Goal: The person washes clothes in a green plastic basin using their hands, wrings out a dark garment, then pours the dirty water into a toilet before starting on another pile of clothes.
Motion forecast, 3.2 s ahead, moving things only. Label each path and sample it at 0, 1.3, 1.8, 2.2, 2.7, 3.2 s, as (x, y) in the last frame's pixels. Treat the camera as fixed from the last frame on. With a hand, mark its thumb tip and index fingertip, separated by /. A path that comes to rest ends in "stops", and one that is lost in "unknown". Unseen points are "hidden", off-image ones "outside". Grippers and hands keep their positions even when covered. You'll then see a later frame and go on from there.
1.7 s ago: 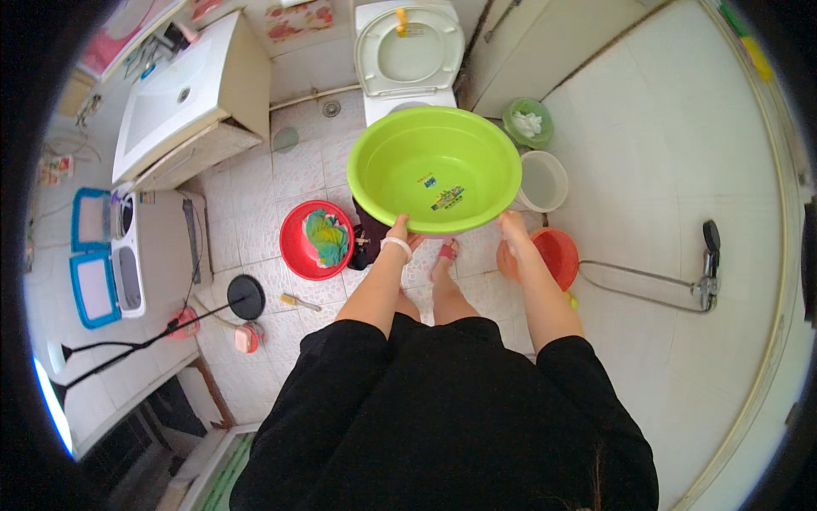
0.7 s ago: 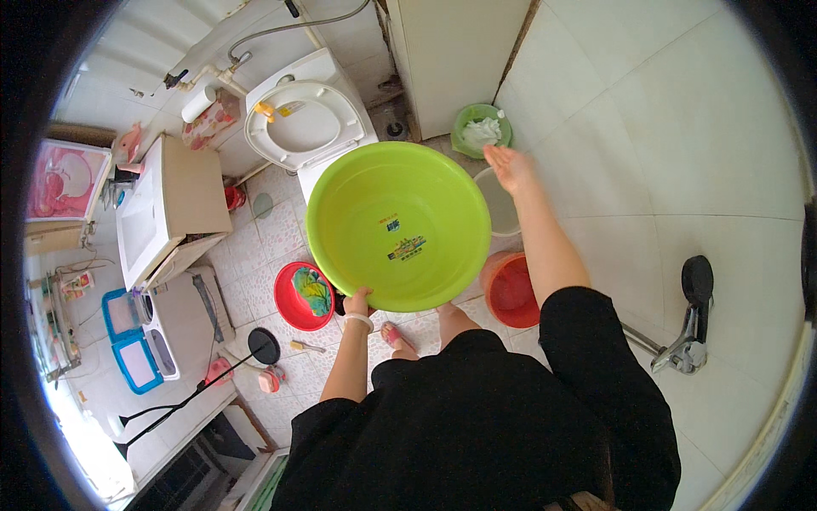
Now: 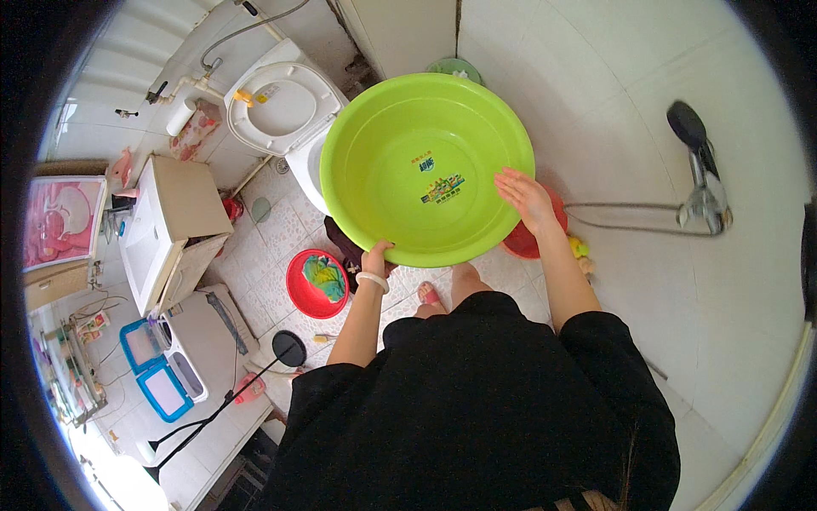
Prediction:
large green plastic basin: (428, 170) (488, 250) (467, 301) (448, 326) (440, 286) (440, 264)
left hand: (389, 241)/(391, 240) (469, 319)/(467, 316) (469, 365)/(468, 361) (457, 371)/(456, 367) (451, 326)/(452, 326) (458, 304)/(457, 303)
right hand: (515, 178)/(505, 172) (572, 247)/(563, 240) (530, 294)/(522, 289) (505, 331)/(500, 328) (487, 306)/(482, 302) (501, 281)/(497, 275)

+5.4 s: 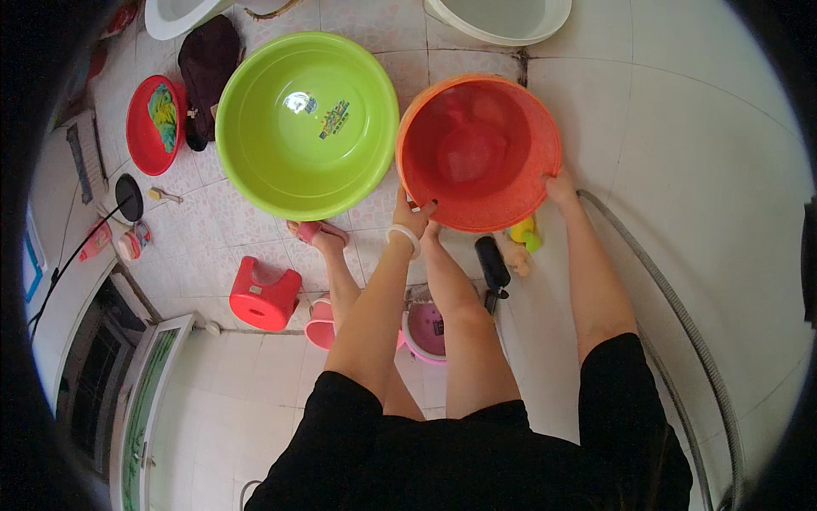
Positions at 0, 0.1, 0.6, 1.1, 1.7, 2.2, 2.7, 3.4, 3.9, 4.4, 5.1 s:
orange plastic bucket: (479, 153) (494, 156) (466, 159) (423, 175) (408, 188) (394, 193) (380, 194) (364, 191) (355, 193) stops
left hand: (433, 201)/(413, 180) (440, 206)/(419, 186) (409, 200)/(390, 170) (368, 225)/(362, 200) (353, 222)/(355, 213) (338, 227)/(341, 213) (356, 240)/(316, 221) (335, 225)/(303, 205) (335, 221)/(311, 206) (330, 207)/(310, 202) (325, 204)/(314, 195)
right hand: (544, 175)/(544, 159) (546, 186)/(547, 170) (517, 212)/(524, 194) (481, 222)/(488, 214) (432, 257)/(440, 251) (421, 259)/(431, 254) (399, 248)/(413, 243) (364, 237)/(389, 222) (335, 231)/(361, 219) (336, 213)/(362, 202) (320, 202)/(355, 189)

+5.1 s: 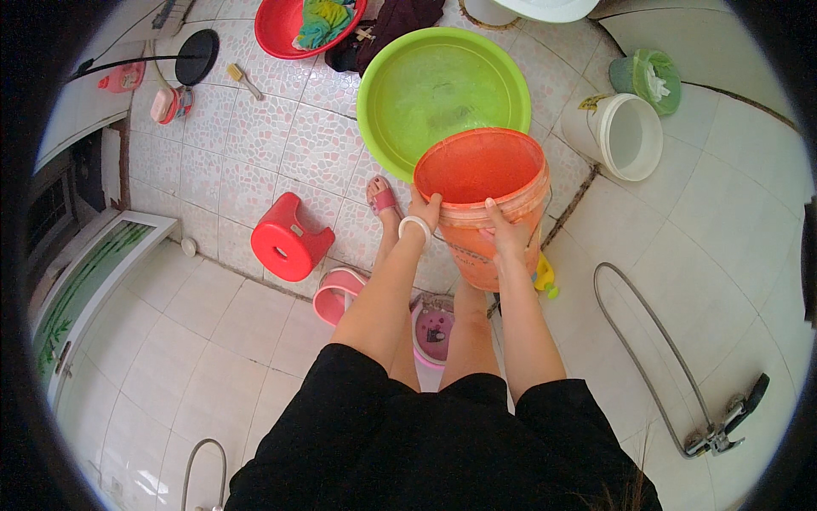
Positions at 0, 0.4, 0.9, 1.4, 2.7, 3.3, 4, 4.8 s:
orange plastic bucket: (483, 199) (484, 200) (489, 204) (493, 207) (562, 216) (567, 203) stops
left hand: (434, 193)/(417, 179) (441, 198)/(417, 179) (448, 213)/(430, 205) (447, 235)/(436, 229) (519, 242)/(507, 203) (494, 240)/(479, 209) (409, 189)/(413, 170) (336, 159)/(349, 145)
right hand: (490, 200)/(501, 203) (491, 207)/(504, 208) (502, 231)/(511, 231) (512, 257)/(514, 257) (552, 262)/(553, 257) (532, 235)/(519, 223) (447, 161)/(433, 150) (390, 130)/(398, 126)

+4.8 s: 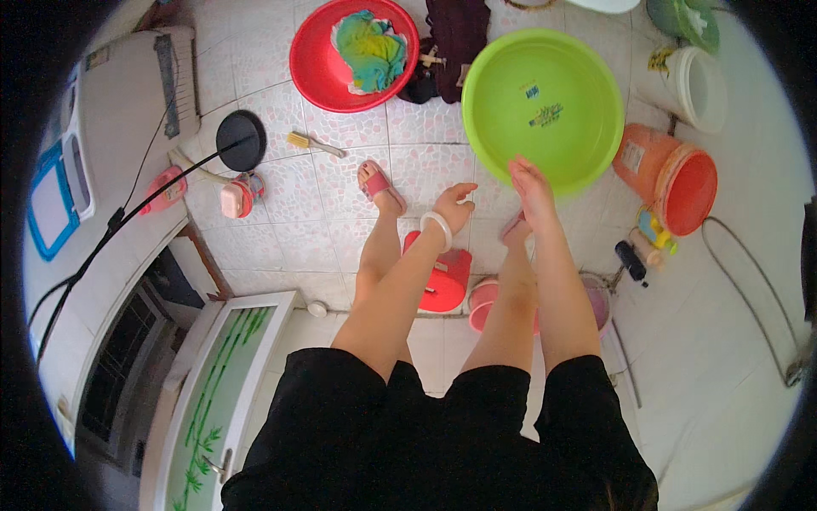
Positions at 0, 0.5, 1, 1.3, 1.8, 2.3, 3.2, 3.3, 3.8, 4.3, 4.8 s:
large green plastic basin: (543, 112) (543, 112) (531, 120) (535, 117) (527, 123) (492, 152) (469, 166) stops
red plastic basin: (354, 54) (354, 54) (354, 54) (354, 54) (354, 54) (354, 54) (354, 54) (354, 54) (353, 57) (351, 81) (346, 129)
left hand: (470, 209)/(474, 190) (478, 192)/(493, 171) (495, 164)/(495, 159) (497, 151)/(498, 147) (481, 156)/(485, 149) (442, 173)/(447, 165) (424, 204)/(435, 187) (418, 162)/(422, 145) (382, 93)/(380, 77) (384, 113)/(389, 101) (390, 153)/(385, 145)
right hand: (517, 171)/(516, 159) (497, 193)/(507, 165) (499, 176)/(502, 163) (499, 165)/(502, 157) (490, 171)/(489, 158) (450, 194)/(451, 183) (429, 213)/(430, 196) (425, 200)/(425, 185) (413, 165)/(410, 145) (404, 135)/(401, 113) (385, 144)/(384, 122)

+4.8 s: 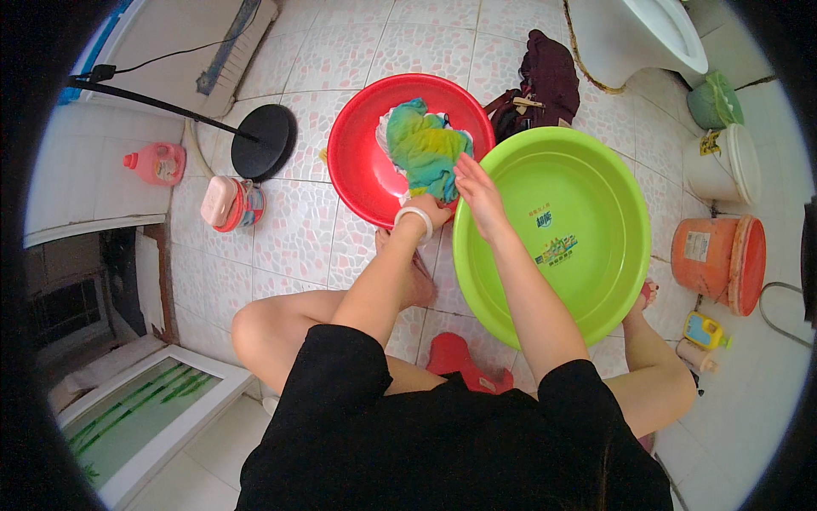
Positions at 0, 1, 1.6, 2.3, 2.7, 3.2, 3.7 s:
bundle of green and white clothes: (425, 151) (422, 161) (443, 115) (552, 239) stops
left hand: (446, 213)/(438, 206) (414, 154)/(406, 155) (437, 110)/(427, 95) (544, 235)/(517, 207) (516, 254)/(537, 230) (479, 219)/(484, 212) (490, 234)/(500, 233)
right hand: (461, 177)/(462, 156) (428, 164)/(460, 159) (467, 134)/(470, 111) (576, 259)/(591, 244) (571, 253)/(597, 242) (510, 208)/(496, 199) (516, 231)/(505, 231)

